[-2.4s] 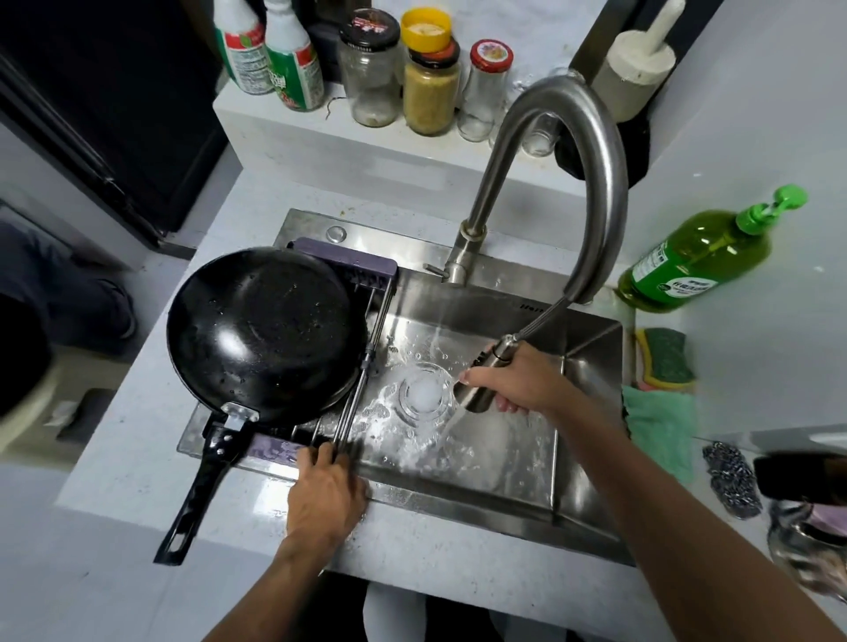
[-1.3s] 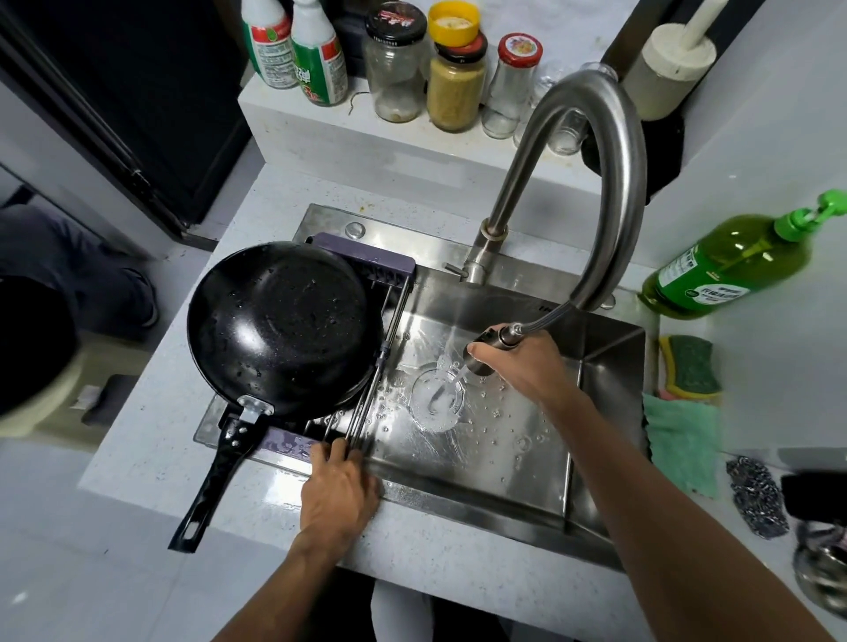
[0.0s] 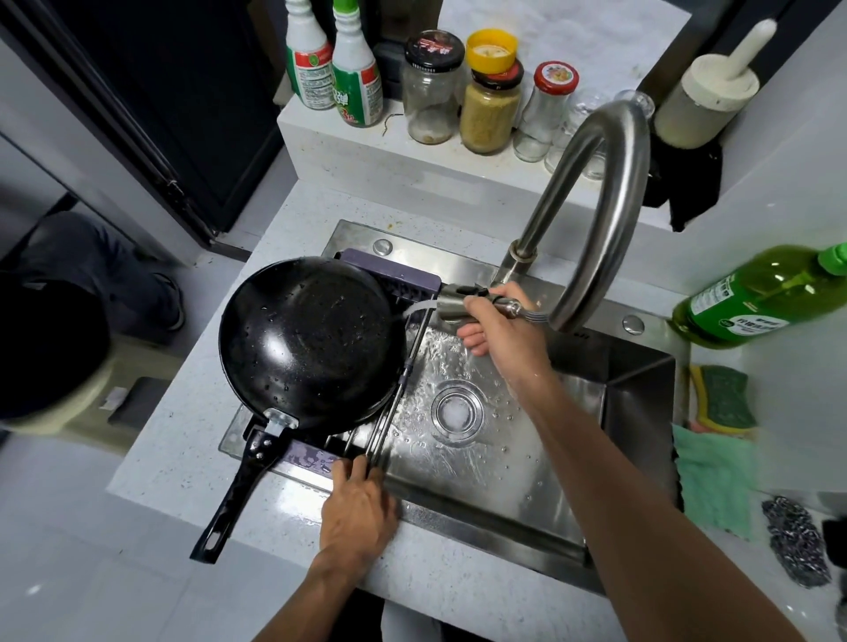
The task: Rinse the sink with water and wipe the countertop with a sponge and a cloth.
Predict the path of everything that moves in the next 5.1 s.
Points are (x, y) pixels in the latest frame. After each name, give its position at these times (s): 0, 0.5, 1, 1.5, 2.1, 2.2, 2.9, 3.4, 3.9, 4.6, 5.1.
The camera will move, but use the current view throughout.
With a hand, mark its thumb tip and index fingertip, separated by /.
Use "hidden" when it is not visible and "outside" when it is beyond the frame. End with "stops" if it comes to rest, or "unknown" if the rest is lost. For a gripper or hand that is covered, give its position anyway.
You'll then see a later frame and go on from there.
steel pull-out faucet spray head: (463, 303) (563, 349) (654, 380) (601, 425) (523, 389) (533, 380) (589, 366) stops
green cleaning cloth: (715, 479) (715, 479) (715, 479) (715, 479) (715, 479) (715, 479) (757, 480) (786, 563) (801, 586) stops
yellow and green sponge: (723, 398) (723, 398) (723, 398) (723, 398) (723, 398) (723, 398) (723, 398) (723, 398) (723, 386) (524, 423) (526, 412)
left hand: (401, 483)/(385, 473) (402, 488)/(386, 473) (399, 499)/(383, 492) (393, 489)/(381, 489) (396, 489)/(390, 478) (397, 485)/(391, 478) (519, 522)/(528, 518) (588, 545)/(602, 546) (563, 463)/(570, 462) (492, 397)/(526, 413) (527, 397)/(534, 405)
right hand: (467, 301)/(474, 306) (568, 337)/(575, 354) (637, 356)/(658, 366) (583, 396)/(594, 419) (524, 375)/(521, 390) (526, 374)/(525, 385) (679, 464)/(695, 439) (781, 584)/(802, 591) (688, 412)/(715, 393) (536, 404)/(511, 399) (532, 401)/(520, 400)

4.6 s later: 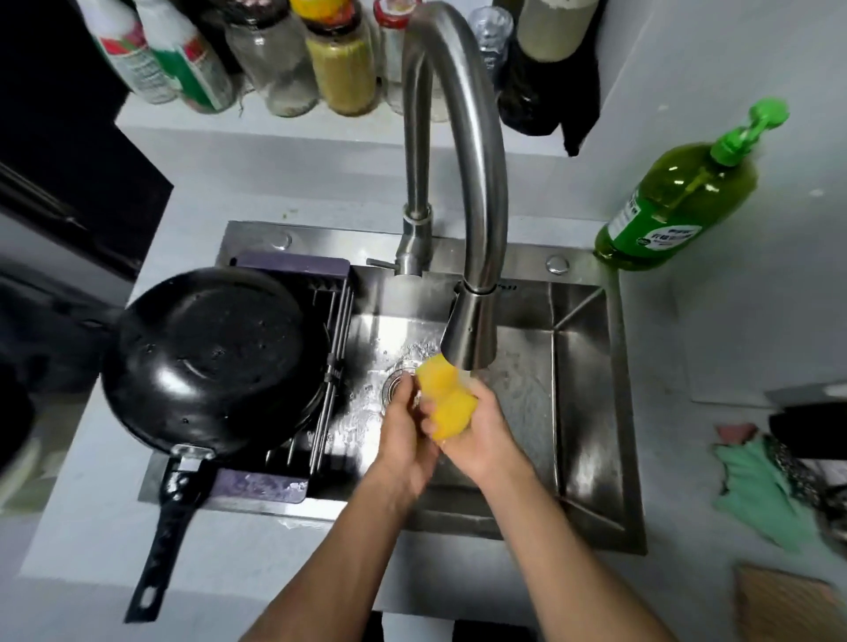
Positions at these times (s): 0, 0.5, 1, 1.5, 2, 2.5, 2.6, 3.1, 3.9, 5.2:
yellow and green sponge: (445, 396) (451, 382) (450, 387) (453, 416) (637, 547) (543, 564) (516, 524) (512, 534) (289, 536) (173, 538)
left hand: (411, 376)/(449, 384) (445, 367)/(457, 373) (447, 354)/(462, 358) (447, 385)/(463, 400) (468, 492)/(471, 486) (464, 540)/(466, 522) (455, 540)/(461, 522) (386, 545)/(390, 496) (193, 542)/(168, 520) (143, 553)/(121, 553)
right hand: (451, 373)/(428, 374) (455, 370)/(444, 371) (446, 373)/(446, 359) (458, 387)/(453, 402) (643, 564)/(657, 538) (522, 587)/(541, 538) (525, 543)/(536, 497) (462, 575)/(494, 525) (251, 591)/(273, 526) (307, 479)/(325, 470)

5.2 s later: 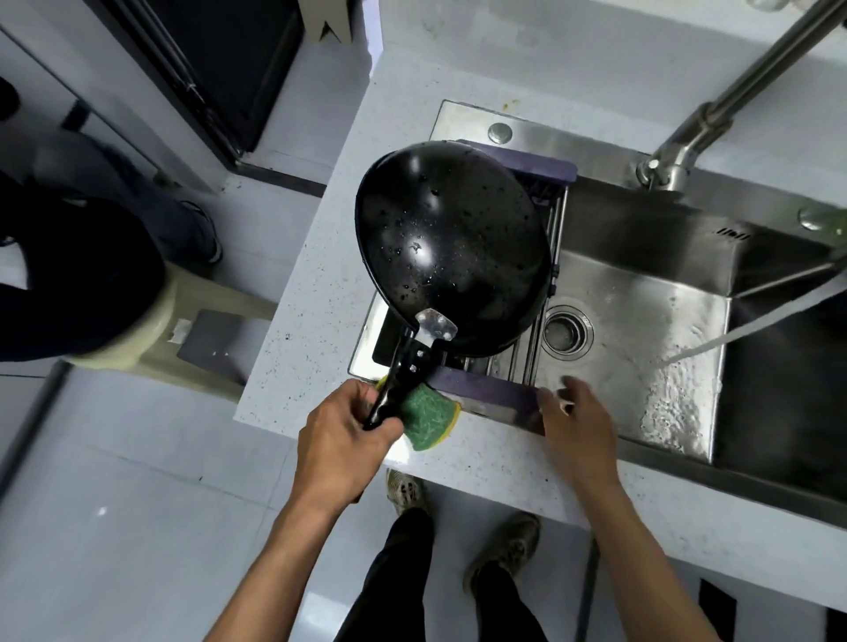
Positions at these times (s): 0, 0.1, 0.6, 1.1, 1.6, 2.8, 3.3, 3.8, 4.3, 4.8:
yellow and green sponge: (426, 414) (426, 414) (421, 406) (359, 382) (315, 376) (319, 317) (346, 162) (440, 101) (534, 100) (569, 111)
purple and steel drying rack: (527, 298) (528, 298) (522, 289) (526, 287) (537, 283) (550, 238) (550, 238) (550, 238) (542, 296) (535, 292)
left hand: (396, 422)/(375, 417) (385, 419)/(373, 415) (397, 422)/(407, 400) (358, 402)/(345, 370) (306, 426)/(313, 383) (239, 382)/(253, 359) (283, 304)/(302, 283) (353, 177)/(367, 166) (451, 133)/(459, 127) (463, 157)/(476, 145)
right hand: (540, 387)/(545, 383) (518, 389)/(517, 401) (490, 386)/(498, 408) (484, 390)/(503, 386) (491, 397)/(500, 369) (298, 362)/(301, 309) (318, 196)/(337, 162) (410, 120)/(424, 109) (489, 110)/(497, 97) (559, 127)/(577, 108)

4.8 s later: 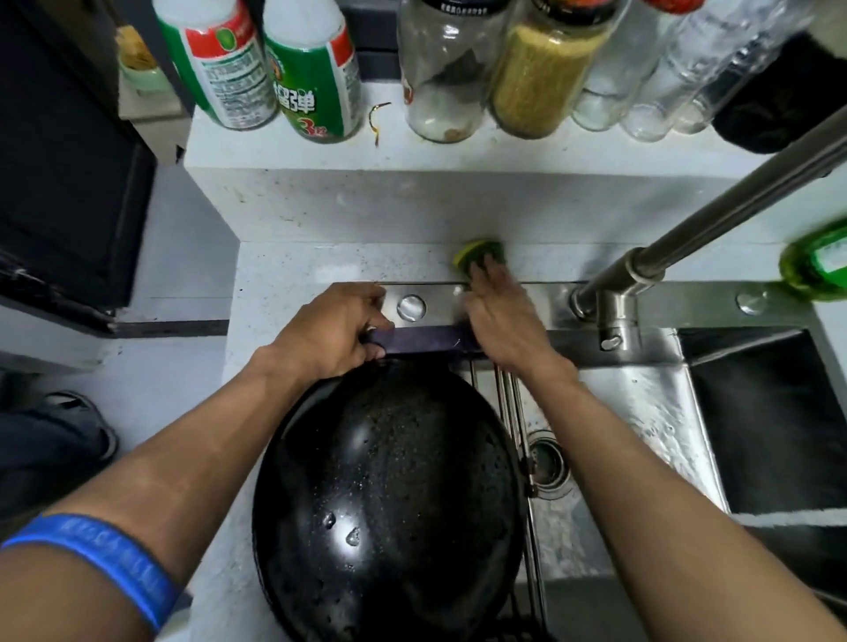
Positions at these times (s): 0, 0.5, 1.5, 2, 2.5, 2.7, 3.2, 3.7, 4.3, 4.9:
yellow and green sponge: (480, 259) (533, 257) (688, 423) (807, 549) (791, 460) (785, 426) (771, 349) (738, 266) (807, 269) (722, 253)
purple and steel drying rack: (510, 463) (505, 466) (508, 487) stops
green dish soap pump bottle: (818, 261) (818, 261) (818, 261) (818, 261) (818, 261) (818, 261) (818, 261) (818, 261) (829, 224) (660, 311)
left hand: (380, 355)/(391, 333) (377, 346)/(387, 323) (776, 497)/(783, 496) (774, 508)/(772, 484) outside outside (746, 470)/(723, 440) (719, 414)/(722, 398) outside (822, 342)/(724, 303)
right hand: (477, 287)/(488, 255) (521, 307)/(515, 268) (777, 503)/(739, 483) (750, 484)/(705, 474) (805, 495)/(818, 515) (758, 491)/(768, 509) (726, 335)/(730, 316) (707, 293)/(700, 257) outside (679, 298)/(656, 272)

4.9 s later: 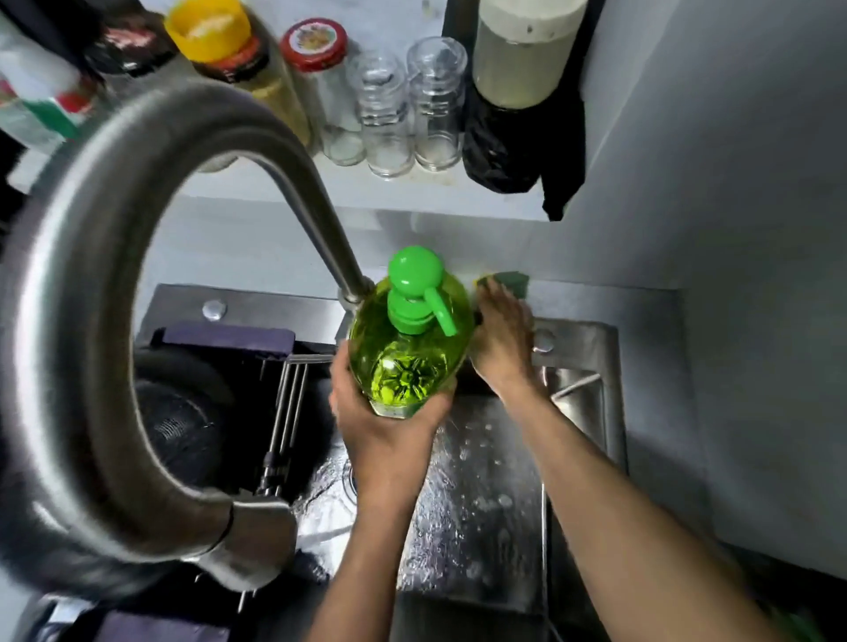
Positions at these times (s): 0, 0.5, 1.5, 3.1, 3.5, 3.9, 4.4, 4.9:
yellow and green sponge: (504, 289) (585, 307) (681, 508) (315, 530) (346, 528) (391, 554) (448, 588) (691, 395)
green dish soap pump bottle: (409, 338) (484, 295) (692, 279) stops
left hand: (456, 382)/(364, 332) (533, 351)/(461, 294) (543, 527)/(537, 488) (336, 498)/(342, 478) (358, 501)/(371, 518) (346, 500)/(363, 493) (413, 551)/(452, 562) (491, 516)/(518, 521)
right hand: (470, 329)/(463, 302) (587, 354)/(567, 311) (656, 572)/(647, 499) (326, 488)/(327, 487) (360, 486)/(361, 486) unknown

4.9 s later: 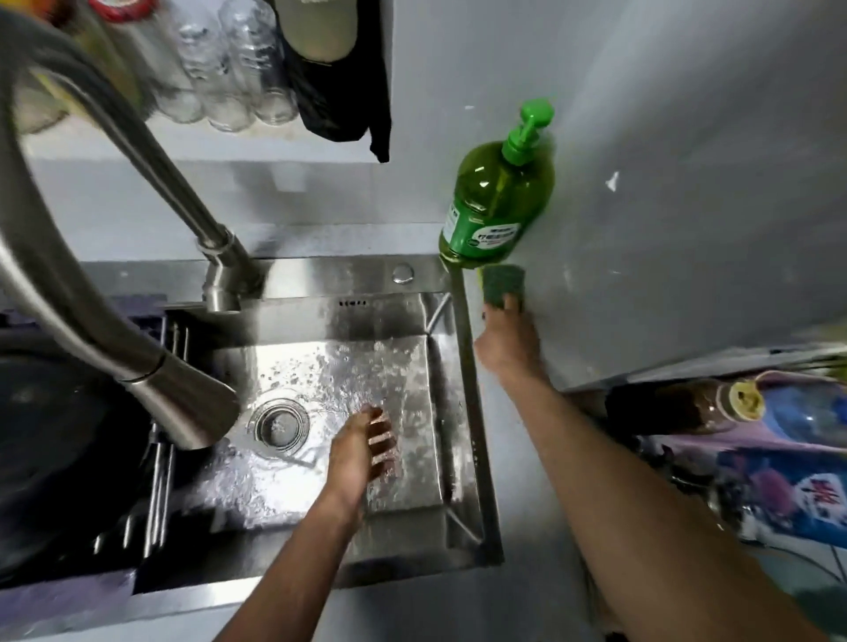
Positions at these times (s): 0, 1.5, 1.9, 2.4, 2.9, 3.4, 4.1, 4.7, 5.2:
steel pull-out faucet spray head: (188, 401) (145, 424) (252, 355) (368, 321) (395, 390) (185, 510) (136, 451) (174, 442) (125, 385)
left hand: (367, 410)/(391, 411) (194, 488)/(196, 500) (153, 581)/(173, 552) (120, 598)/(151, 547) (116, 608)/(145, 574) (113, 582)/(132, 560) (126, 582)/(133, 563) (127, 584)/(138, 560) (115, 580)/(133, 558)
right hand: (487, 331)/(489, 299) (159, 377)/(180, 389) (258, 338)/(256, 349) (355, 317)/(368, 323) (373, 372)/(398, 384) (194, 485)/(204, 499) (168, 437)/(147, 439) (190, 434)/(179, 434) (139, 382)/(108, 369)

